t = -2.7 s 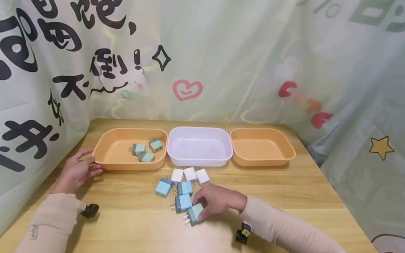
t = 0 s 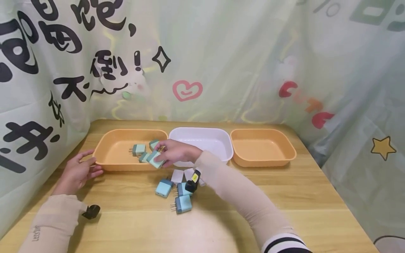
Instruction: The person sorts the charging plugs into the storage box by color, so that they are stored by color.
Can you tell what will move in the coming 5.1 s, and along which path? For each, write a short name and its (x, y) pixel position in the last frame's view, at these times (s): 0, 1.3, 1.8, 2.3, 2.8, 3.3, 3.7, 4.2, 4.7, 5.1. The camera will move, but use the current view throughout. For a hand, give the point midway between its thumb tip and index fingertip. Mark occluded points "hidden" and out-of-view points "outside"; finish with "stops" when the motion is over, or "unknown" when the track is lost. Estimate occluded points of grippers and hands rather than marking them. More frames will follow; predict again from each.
green charging plug: (155, 160) (124, 158) (128, 160) stops
left hand: (98, 154) (97, 154) (96, 154) (91, 149) (139, 140) (169, 147) (169, 149) (175, 153) (180, 162) (181, 162)
right hand: (156, 158) (128, 159) (131, 155) (142, 141) (177, 139) (209, 157) (211, 171) (208, 176) (208, 178) (210, 180)

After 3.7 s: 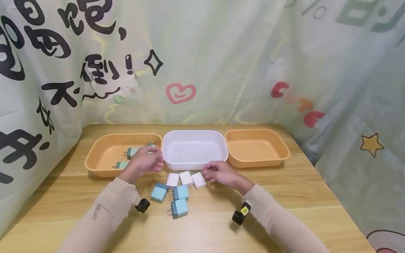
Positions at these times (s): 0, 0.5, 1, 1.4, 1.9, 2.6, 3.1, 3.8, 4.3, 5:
white charging plug: (199, 181) (198, 181) (199, 181) (201, 183) (202, 183) (204, 174) (204, 162) (201, 152) (199, 148) (198, 148)
left hand: (163, 152) (169, 156) (175, 165) (176, 165) (176, 165) (174, 165) (175, 168) (167, 154) (167, 157) (170, 157)
right hand: (206, 173) (203, 178) (203, 180) (206, 182) (206, 182) (208, 173) (208, 160) (204, 150) (202, 145) (200, 146)

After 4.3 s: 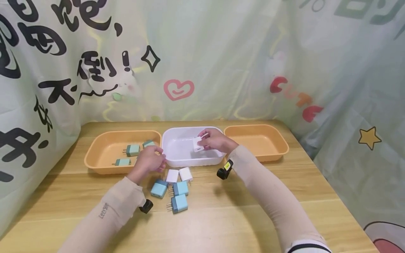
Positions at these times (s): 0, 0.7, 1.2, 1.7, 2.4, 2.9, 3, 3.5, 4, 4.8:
white charging plug: (185, 174) (185, 174) (185, 174) (185, 174) (185, 174) (185, 174) (185, 174) (185, 174) (185, 175) (191, 181)
right hand: (201, 141) (199, 142) (201, 144) (203, 146) (202, 134) (199, 151) (197, 156) (189, 174) (187, 178) (191, 179)

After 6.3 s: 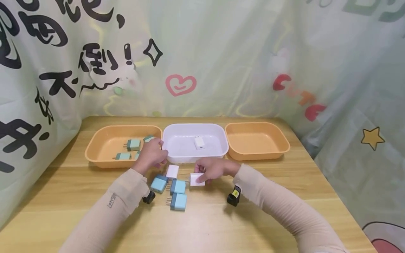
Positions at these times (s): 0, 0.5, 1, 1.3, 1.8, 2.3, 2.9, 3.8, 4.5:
white charging plug: (197, 179) (197, 175) (195, 167) (194, 162) (190, 154) (187, 145) (185, 139) (182, 142) (182, 144)
right hand: (200, 180) (200, 175) (196, 166) (195, 162) (191, 153) (189, 144) (188, 139) (185, 141) (185, 142)

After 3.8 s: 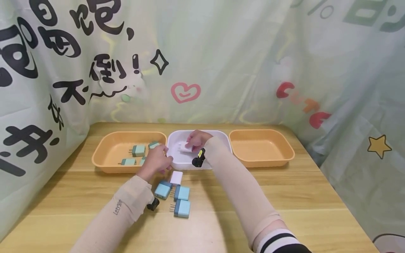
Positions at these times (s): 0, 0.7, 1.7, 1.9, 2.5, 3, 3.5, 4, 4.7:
white charging plug: (177, 178) (177, 178) (177, 178) (177, 178) (177, 178) (176, 178) (177, 179) (187, 183) (188, 184)
right hand: (190, 147) (189, 148) (192, 136) (192, 140) (187, 164) (177, 172) (176, 173) (189, 175) (191, 186)

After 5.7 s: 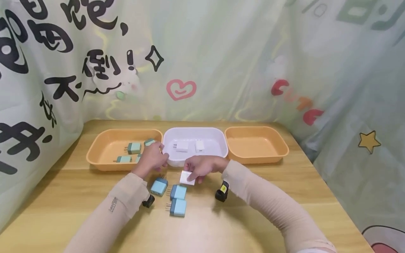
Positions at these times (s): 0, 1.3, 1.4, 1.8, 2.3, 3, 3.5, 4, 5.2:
white charging plug: (187, 178) (190, 151) (191, 150) (194, 145) (195, 145) (198, 148) (205, 153) stops
right hand: (190, 178) (191, 152) (192, 150) (195, 146) (195, 142) (198, 143) (200, 142) (204, 139) (296, 132)

